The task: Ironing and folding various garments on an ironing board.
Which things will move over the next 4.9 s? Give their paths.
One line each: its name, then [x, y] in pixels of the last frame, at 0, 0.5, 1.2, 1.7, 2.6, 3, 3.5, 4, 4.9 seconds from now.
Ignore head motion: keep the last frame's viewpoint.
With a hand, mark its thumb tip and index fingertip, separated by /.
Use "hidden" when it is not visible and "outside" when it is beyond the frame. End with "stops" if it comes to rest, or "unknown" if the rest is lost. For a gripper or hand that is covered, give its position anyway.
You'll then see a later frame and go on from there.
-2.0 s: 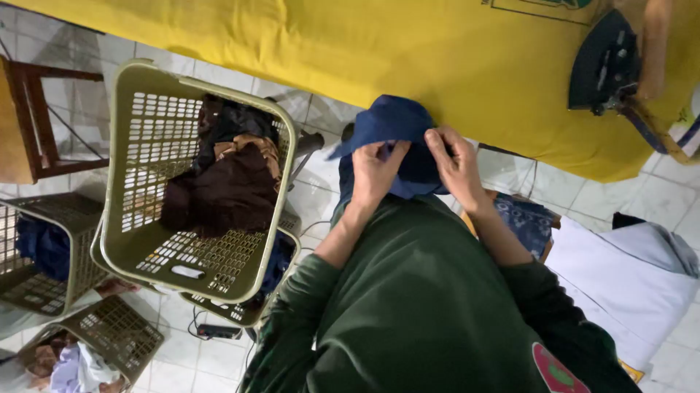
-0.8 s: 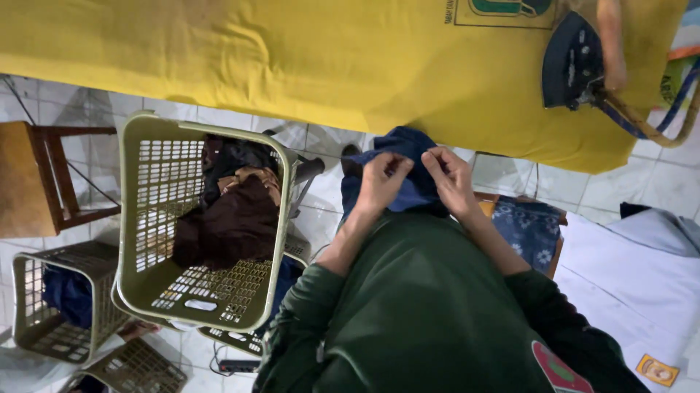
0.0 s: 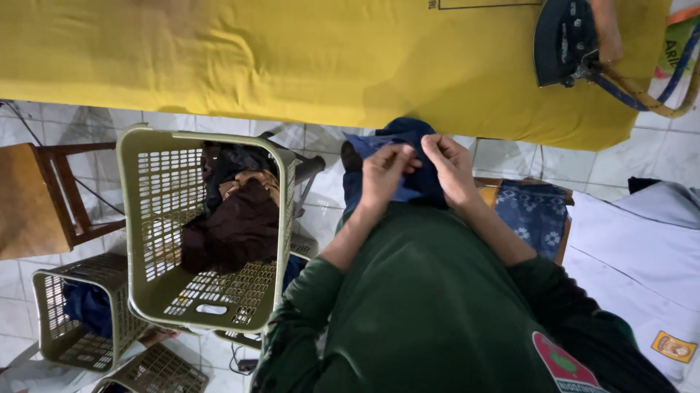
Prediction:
navy blue trousers: [405, 153] [419, 151] [427, 145] [404, 133] [408, 138] [413, 140] [446, 118] [388, 121] [244, 98]
left hand: [408, 149]/[411, 152] [341, 138]/[354, 145] [385, 126]/[384, 114] [427, 168]/[415, 141] [382, 135]/[422, 144] [377, 178]/[367, 155] [402, 150]/[375, 138] [323, 129]/[297, 148] unknown
right hand: [429, 139]/[426, 150] [450, 157]/[455, 154] [474, 164]/[480, 157] [413, 164]/[414, 155] [402, 174]/[412, 160] [450, 173]/[467, 171] [521, 120]/[522, 137] [453, 118]/[457, 142] [491, 154]/[491, 139]

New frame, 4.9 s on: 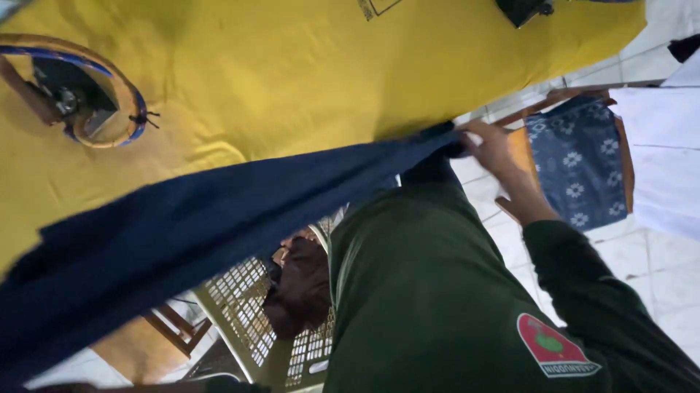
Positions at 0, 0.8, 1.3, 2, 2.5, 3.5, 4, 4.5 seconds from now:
navy blue trousers: [235, 213] [323, 158] [347, 133] [363, 118] [360, 124] [347, 129] [347, 132] [355, 127]
steam iron with wooden handle: [525, 10] outside outside stops
right hand: [469, 141]/[459, 129] outside [507, 105]/[530, 109] [560, 66]/[565, 70] [463, 101]/[464, 93] [515, 78]/[531, 71] [498, 77]/[505, 80] [481, 125]/[474, 118]

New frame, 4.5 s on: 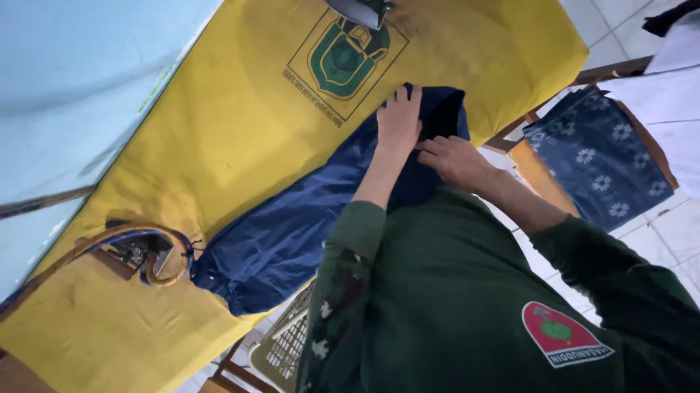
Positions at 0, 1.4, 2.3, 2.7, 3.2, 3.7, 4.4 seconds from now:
navy blue trousers: [326, 202] [334, 182] [316, 195] [305, 218] stops
steam iron with wooden handle: [359, 11] [359, 11] [359, 11] [358, 1] [286, 207] [255, 238] [387, 131]
left hand: [418, 119]/[412, 88] [246, 273]/[225, 276] [255, 261]/[235, 265] [314, 193]/[284, 182] [233, 247]/[206, 250] [267, 305]/[248, 306] [243, 312]/[234, 324]
right hand: [425, 164]/[420, 157] [498, 59]/[502, 48] [395, 47]/[399, 33] outside [273, 232]/[285, 219] [224, 270]/[240, 249] [388, 133]/[390, 134]

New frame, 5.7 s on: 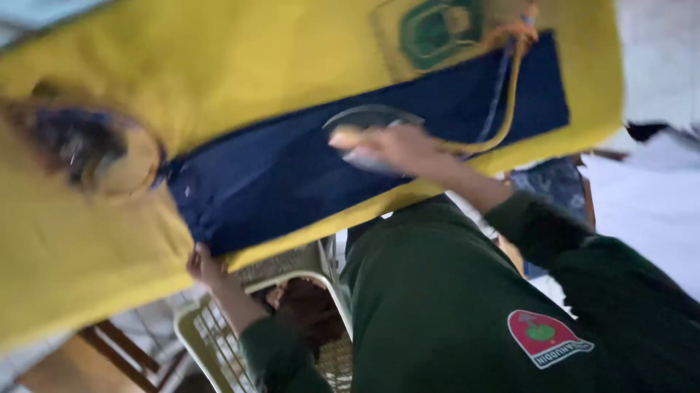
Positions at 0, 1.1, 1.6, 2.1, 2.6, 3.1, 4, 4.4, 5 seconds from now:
steam iron with wooden handle: [372, 136] hidden [452, 12] [452, 12] [452, 12] [437, 20] [295, 146] [509, 86] [233, 211]
left hand: [198, 239]/[194, 249] [200, 162]/[199, 131] [138, 233]/[141, 208] [241, 267]/[217, 240] [257, 217]/[236, 200] [241, 170]/[208, 162] [201, 250]/[177, 244] [198, 243]/[174, 239] [180, 252]/[186, 244]

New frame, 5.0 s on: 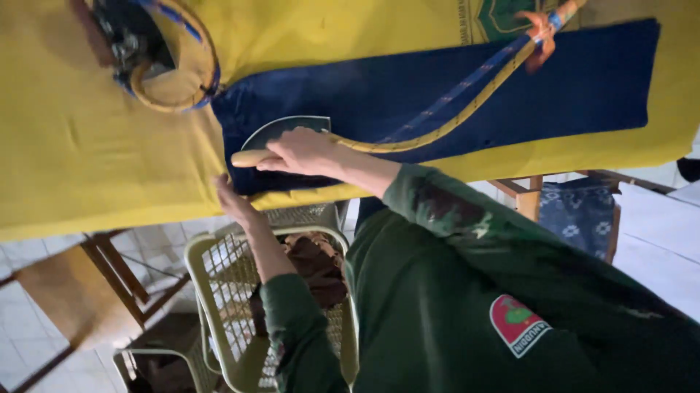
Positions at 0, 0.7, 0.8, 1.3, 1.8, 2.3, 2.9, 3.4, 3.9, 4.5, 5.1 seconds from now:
navy blue trousers: [437, 104] [412, 115] [420, 115] [441, 99] [434, 108] [448, 98] [458, 73] [411, 68] [320, 93] [496, 163] [536, 194]
steam iron with wooden handle: [284, 147] [609, 87] [563, 103] [268, 137] [515, 92] [539, 112] outside stops
left hand: [221, 177]/[226, 172] [227, 172]/[223, 171] [228, 166]/[224, 165] [229, 170]/[219, 167] [229, 163]/[220, 156] [254, 153]/[226, 147] [354, 130]/[335, 105] [446, 78]/[441, 54] [259, 110]/[216, 101] [437, 155]/[421, 143] [570, 220]/[585, 196]
right hand: [263, 168]/[286, 161] [656, 56]/[641, 86] [595, 90]/[589, 114] [248, 166]/[264, 153] [536, 95]/[541, 89] [562, 118]/[562, 104] outside [536, 64]/[546, 53] [441, 76]/[459, 76] [570, 219]/[570, 221] [626, 347]/[637, 354]

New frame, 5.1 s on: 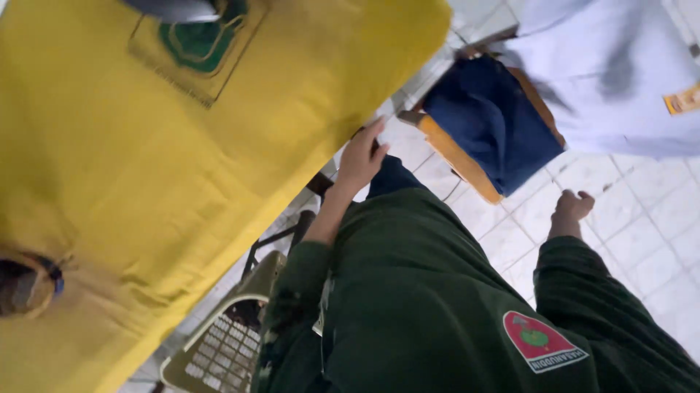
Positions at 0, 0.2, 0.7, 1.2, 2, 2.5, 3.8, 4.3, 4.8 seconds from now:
dark brown garment: [231, 338] [231, 338] [231, 338] [244, 347] [182, 218] [213, 154] [199, 165] [167, 206] [193, 201]
left hand: [386, 149]/[381, 119] [301, 207]/[289, 192] [231, 303]/[216, 311] [260, 300]/[224, 319] [201, 245]/[170, 217] [169, 215]/[146, 210] [173, 178]/[178, 160] [180, 201]/[183, 200] [207, 182]/[210, 195]
right hand: [565, 191]/[580, 191] [498, 132]/[498, 128] [335, 134]/[329, 126] [344, 141]/[341, 134] [246, 201]/[235, 187] [278, 172]/[273, 165] [218, 125]/[260, 127] [190, 179]/[206, 182] [195, 182]/[212, 185]

